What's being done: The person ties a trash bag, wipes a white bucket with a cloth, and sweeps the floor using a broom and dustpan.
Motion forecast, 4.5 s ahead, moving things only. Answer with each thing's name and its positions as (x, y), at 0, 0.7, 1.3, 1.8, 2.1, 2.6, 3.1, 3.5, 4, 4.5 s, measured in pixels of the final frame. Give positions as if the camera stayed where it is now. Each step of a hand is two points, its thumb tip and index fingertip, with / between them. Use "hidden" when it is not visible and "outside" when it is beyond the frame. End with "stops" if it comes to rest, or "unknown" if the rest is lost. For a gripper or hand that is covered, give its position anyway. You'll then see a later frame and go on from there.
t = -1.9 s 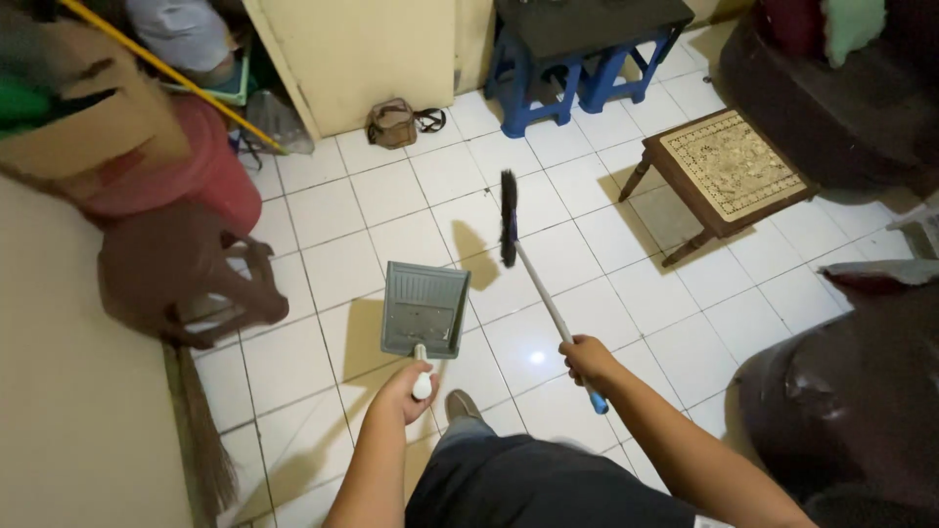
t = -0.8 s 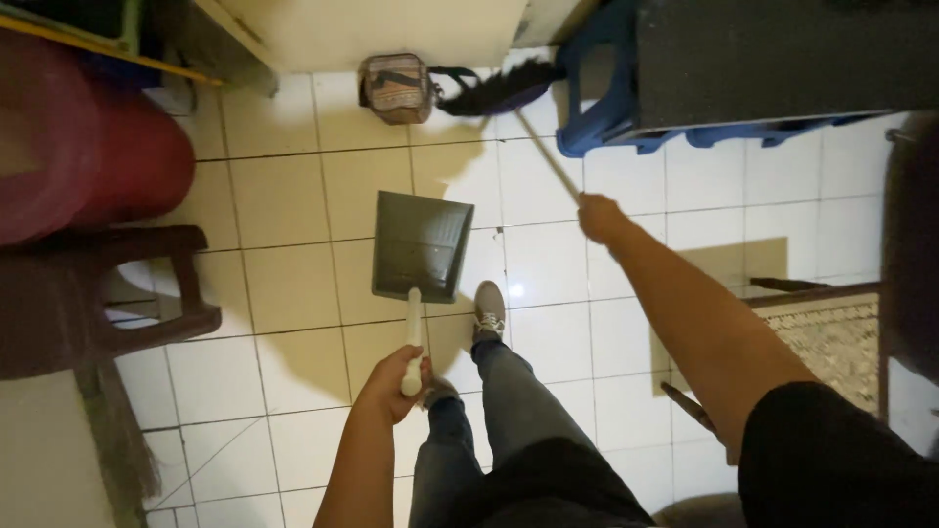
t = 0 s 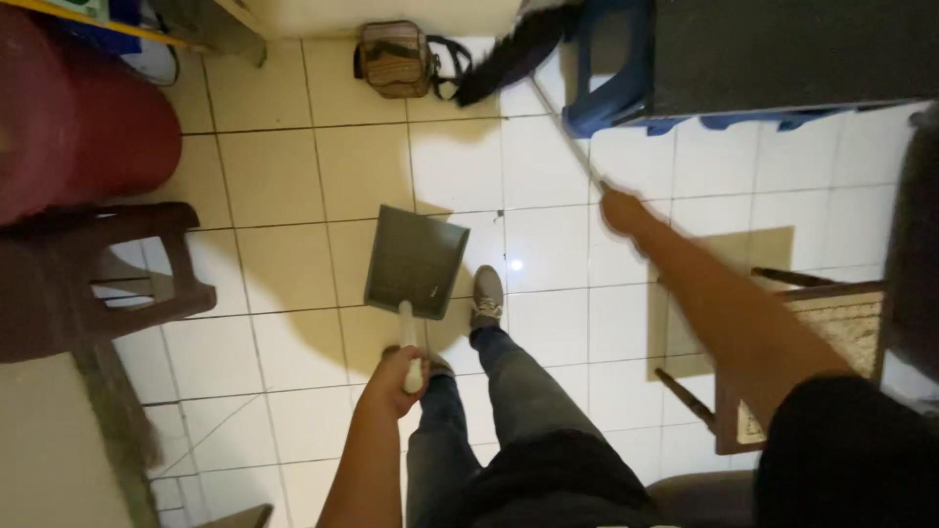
broom with black bristles and blue-tipped handle: (550, 110) (596, 178) (482, 301) (457, 292) (459, 427) (599, 373) (531, 468) (599, 230) (602, 213) (577, 266)
gray dustpan with white handle: (415, 270) (394, 311) (377, 370) (397, 452) (409, 499) (430, 523) (439, 526) (456, 496) (504, 389) (508, 427)
left hand: (424, 350)/(425, 354) (409, 374)/(411, 378) (403, 440)/(412, 443) (428, 509)/(438, 508) outside outside outside (499, 524)/(507, 517) (546, 439)/(556, 434) (573, 467)/(581, 461)
right hand: (612, 205)/(612, 196) (704, 295)/(706, 275) (594, 354)/(588, 327) (510, 355)/(513, 346) (561, 457)/(558, 432) (627, 406)/(639, 413) (656, 515)/(654, 477) (642, 291)/(643, 282) (686, 229)/(688, 228) (660, 252)/(654, 249)

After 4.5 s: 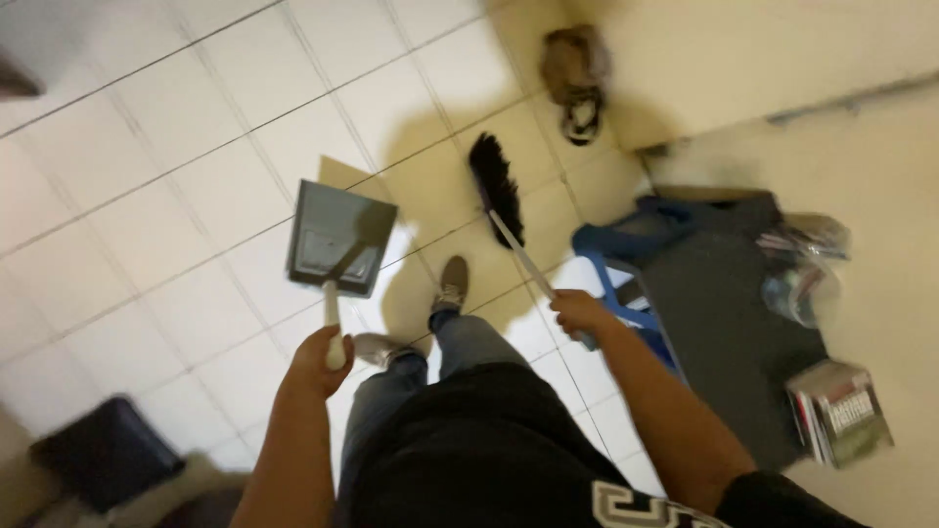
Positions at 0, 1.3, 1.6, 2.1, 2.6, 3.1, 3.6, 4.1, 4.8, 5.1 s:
broom with black bristles and blue-tipped handle: (514, 242) (405, 272) (307, 276) (538, 243) (442, 199) (437, 193) (214, 206) (221, 204) (508, 69) (421, 30)
gray dustpan with white handle: (340, 245) (277, 333) (261, 348) (310, 314) (297, 274) (241, 299) (167, 316) (159, 288) (269, 111) (277, 97)
left hand: (333, 321)/(340, 329) (280, 408)/(294, 415) (273, 409)/(286, 412) (292, 382)/(307, 391) (296, 348)/(311, 356) (243, 360)/(264, 367) (191, 381)/(205, 382) (182, 357)/(199, 358) (269, 194)/(281, 206) (276, 180)/(289, 194)
right hand: (559, 297)/(556, 295) (463, 334)/(464, 332) (396, 331)/(392, 321) (566, 323)/(568, 318) (532, 270)/(527, 255) (471, 243)/(474, 244) (316, 268)/(318, 249) (292, 244)/(292, 237) (527, 146)/(532, 146) (515, 81)/(514, 82)

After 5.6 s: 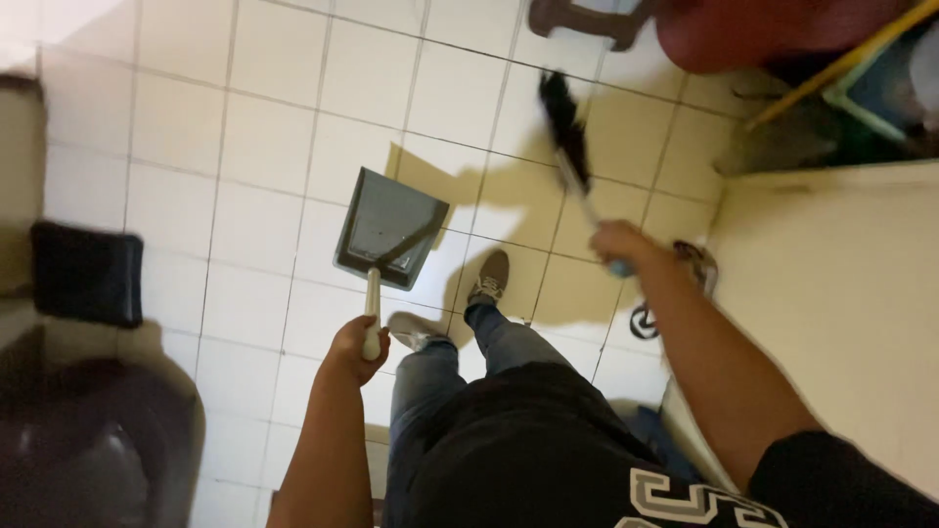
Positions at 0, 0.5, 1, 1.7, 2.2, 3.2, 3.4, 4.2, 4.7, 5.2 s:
broom with black bristles and blue-tipped handle: (575, 173) (387, 193) (335, 244) (278, 270) (256, 459) (186, 373) (121, 292) (106, 161) (147, 170) (78, 133)
gray dustpan with white handle: (390, 235) (334, 319) (308, 352) (324, 425) (352, 460) (284, 447) (250, 424) (170, 326) (118, 290) (68, 253)
left hand: (370, 313)/(376, 323) (344, 377)/(358, 378) (332, 410)/(348, 412) (358, 471)/(374, 467) (384, 490)/(403, 488) (335, 478)/(350, 470) (302, 454)/(317, 446) (216, 381)/(234, 377) (158, 349)/(177, 349) (86, 319)/(104, 323)
right hand: (591, 240)/(591, 241) (458, 257)/(452, 245) (390, 270)/(400, 268) (348, 275)/(354, 261) (306, 419)/(310, 396) (232, 342)/(240, 334) (183, 278)/(188, 266) (196, 160)/(191, 144) (209, 153)/(220, 154) (178, 238)/(194, 208)

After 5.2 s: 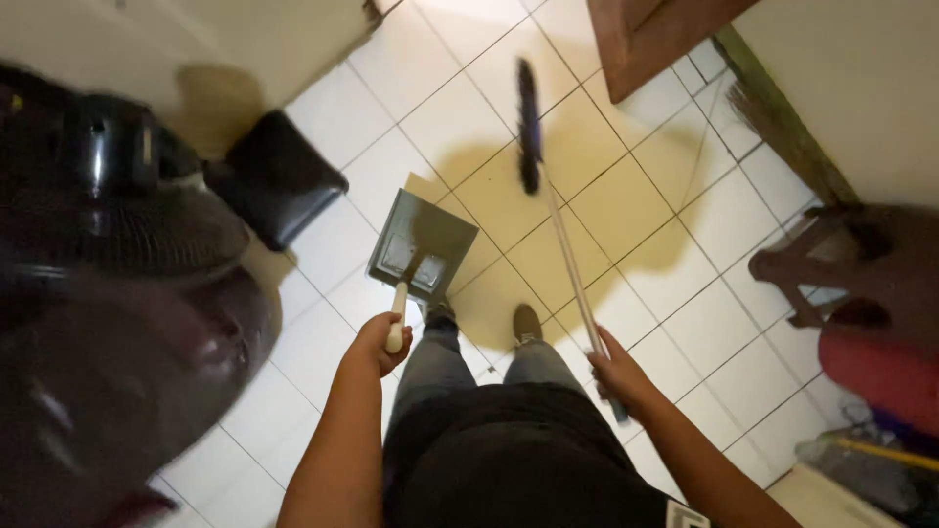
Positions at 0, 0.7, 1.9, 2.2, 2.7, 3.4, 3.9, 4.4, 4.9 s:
broom with black bristles and blue-tipped handle: (553, 210) (519, 140) (572, 279) (540, 199) (742, 233) (795, 242) (837, 156) (767, 161) (740, 213)
gray dustpan with white handle: (421, 251) (393, 218) (400, 200) (449, 205) (546, 193) (646, 157) (608, 174) (607, 174) (573, 181)
left hand: (397, 314)/(403, 324) (353, 279)/(357, 290) (360, 259)/(362, 269) (391, 256)/(391, 267) (497, 241)/(494, 249) (590, 212)/(589, 225) (569, 218)/(569, 233) (566, 230)/(565, 242) (544, 243)/(545, 253)
right hand: (591, 354)/(595, 325) (525, 210)/(531, 221) (536, 335)/(533, 334) (538, 284)/(536, 276) (724, 309)/(723, 301) (738, 294)/(740, 292) (809, 252)/(805, 243) (771, 235)/(768, 233) (742, 286)/(735, 274)

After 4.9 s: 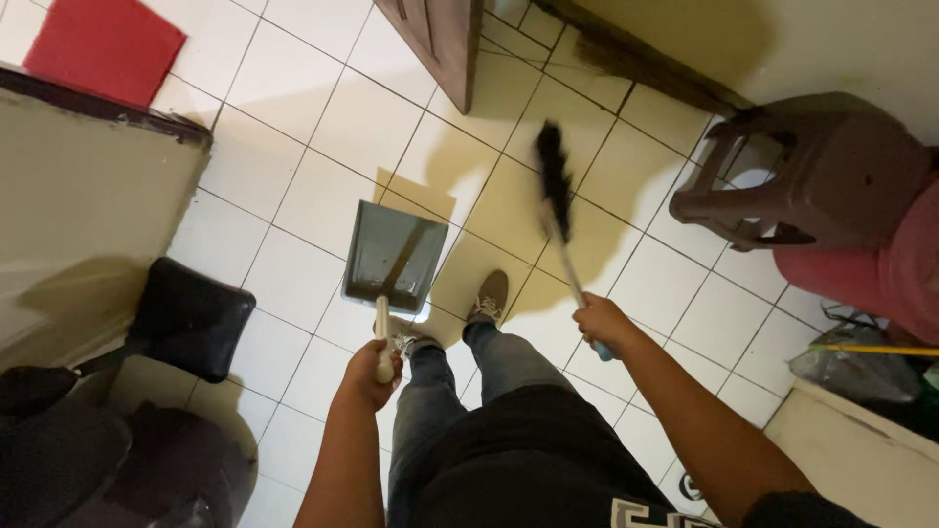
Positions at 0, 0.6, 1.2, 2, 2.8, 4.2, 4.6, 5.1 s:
broom with black bristles and blue-tipped handle: (560, 235) (485, 184) (499, 172) (358, 197) (254, 192) (206, 54) outside outside
gray dustpan with white handle: (393, 264) (384, 246) (386, 265) (292, 321) (181, 342) (150, 157) (162, 152) (158, 98)
left hand: (384, 340)/(392, 345) (375, 322)/(390, 329) (375, 331)/(388, 338) (289, 386)/(303, 393) (196, 406)/(210, 410) (193, 242)/(212, 246) (195, 221)/(210, 225) (171, 175)/(183, 182)
right hand: (581, 315)/(581, 296) (543, 268)/(538, 259) (555, 238)/(555, 238) (423, 248)/(439, 257) (288, 217)/(295, 220) (305, 45)/(303, 38) (332, 16)/(314, 3) (355, 21)/(341, 6)

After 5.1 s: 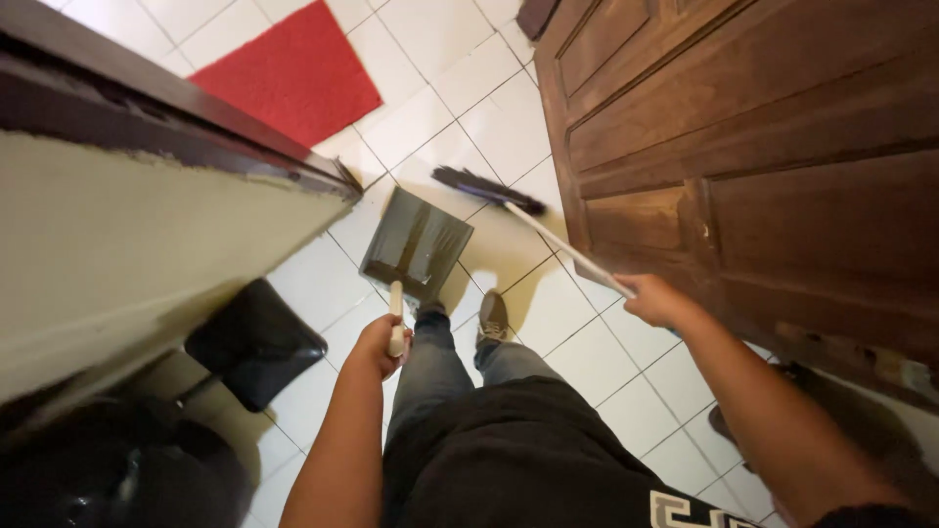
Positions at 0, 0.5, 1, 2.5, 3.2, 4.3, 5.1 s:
broom with black bristles and blue-tipped handle: (537, 226) (486, 97) (496, 140) outside outside outside outside
gray dustpan with white handle: (414, 249) (402, 198) (399, 147) outside outside outside outside
left hand: (397, 318)/(403, 326) (375, 267)/(379, 274) (371, 212)/(375, 222) outside/(284, 3) outside outside outside
right hand: (625, 303)/(610, 273) (513, 207)/(514, 182) (509, 188)/(522, 192) outside outside outside outside

